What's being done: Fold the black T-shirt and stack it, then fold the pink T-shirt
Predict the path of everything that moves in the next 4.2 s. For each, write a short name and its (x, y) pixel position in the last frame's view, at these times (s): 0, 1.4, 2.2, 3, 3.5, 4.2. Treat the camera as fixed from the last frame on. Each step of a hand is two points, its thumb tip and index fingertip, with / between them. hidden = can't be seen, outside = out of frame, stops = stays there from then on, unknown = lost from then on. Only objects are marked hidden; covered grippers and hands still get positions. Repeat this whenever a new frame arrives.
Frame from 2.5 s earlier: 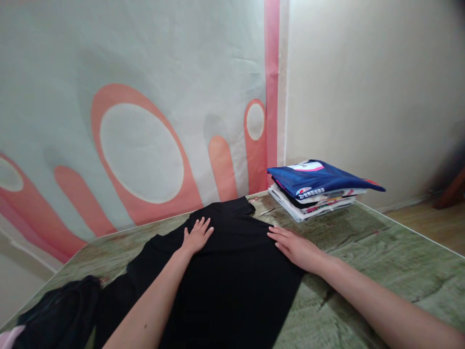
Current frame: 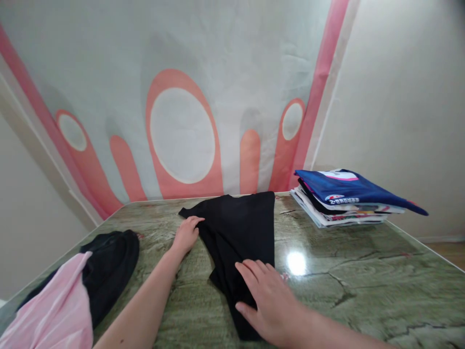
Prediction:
black T-shirt: (240, 242) (225, 263) (213, 258) (221, 253) (222, 255) (240, 261)
left hand: (196, 230)/(205, 221) (212, 235)/(214, 225) stops
right hand: (242, 305)/(237, 273) (254, 233)/(256, 236) (246, 212)/(250, 214) (282, 213)/(281, 213) (250, 270)/(244, 264) (300, 266)/(304, 278)

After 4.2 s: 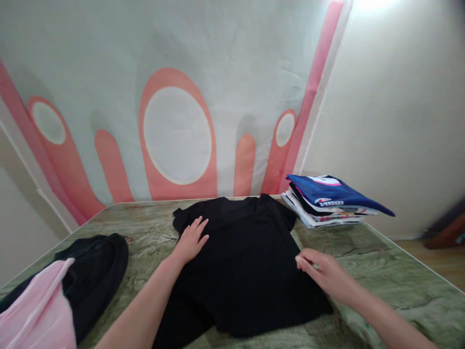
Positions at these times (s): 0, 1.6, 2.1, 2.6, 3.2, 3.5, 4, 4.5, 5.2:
black T-shirt: (238, 262) (242, 266) (240, 286) (235, 268) (234, 265) (235, 265) (234, 267) (234, 267) (240, 265)
right hand: (298, 262)/(301, 274) (376, 318)/(358, 316) (290, 223)/(283, 225) (266, 209)/(267, 207) (259, 206)/(261, 205) (263, 203)/(263, 202) (243, 217)/(244, 209) (245, 217)/(241, 211) (280, 211)/(277, 206)

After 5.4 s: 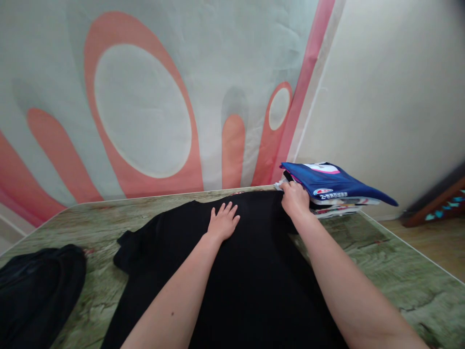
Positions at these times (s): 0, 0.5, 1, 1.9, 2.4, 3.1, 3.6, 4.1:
black T-shirt: (229, 271) (225, 272) (225, 272) (214, 282) (215, 280) (213, 273) (214, 274) (214, 270)
right hand: (287, 193)/(283, 188) (242, 220)/(242, 209) (226, 217)/(228, 206) unknown

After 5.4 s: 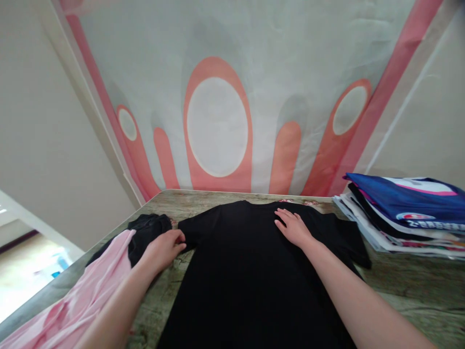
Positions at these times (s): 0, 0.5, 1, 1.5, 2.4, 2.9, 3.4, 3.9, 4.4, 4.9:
black T-shirt: (254, 273) (255, 277) (255, 279) (254, 278) (254, 270) (255, 271) (268, 276) stops
left hand: (182, 243)/(183, 241) (169, 247)/(181, 246) (192, 246)/(186, 241) (171, 244)/(180, 244) (192, 218)/(190, 210) (208, 215)/(212, 209) (231, 214)/(230, 206) (261, 210)/(261, 202) (261, 212)/(258, 203) (244, 210)/(242, 202)
right hand: (277, 221)/(275, 213) (278, 220)/(275, 213) (278, 221)/(275, 213) (278, 220)/(275, 212) (277, 220)/(274, 212) (277, 220)/(274, 212) (285, 216)/(286, 209) (291, 213)/(293, 206) (272, 216)/(275, 206) unknown

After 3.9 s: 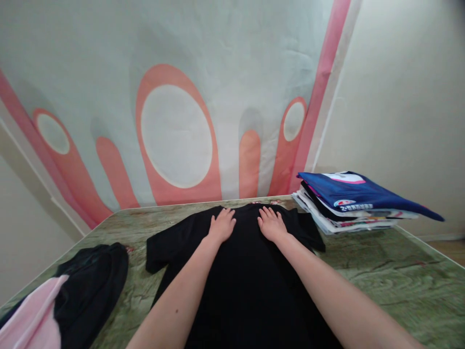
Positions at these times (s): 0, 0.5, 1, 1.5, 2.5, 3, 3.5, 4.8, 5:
left hand: (232, 219)/(232, 211) (233, 221)/(229, 212) (216, 222)/(213, 213) (225, 246)/(220, 230) (195, 328)/(199, 287) (228, 255)/(239, 242) (239, 235)/(243, 224) unknown
right hand: (260, 217)/(261, 209) (243, 224)/(246, 213) unknown

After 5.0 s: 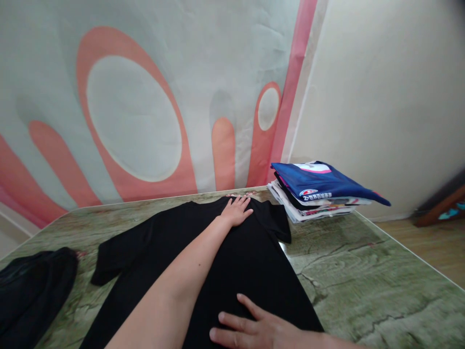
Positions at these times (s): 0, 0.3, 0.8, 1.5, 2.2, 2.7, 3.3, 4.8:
left hand: (253, 210)/(251, 199) (215, 266)/(225, 241) outside/(191, 307) unknown
right hand: outside (244, 330)/(223, 311) (156, 262)/(150, 249) (163, 230)/(166, 217) (164, 230)/(165, 218) (163, 230)/(165, 218) (165, 229)/(165, 218) (176, 218)/(167, 217)

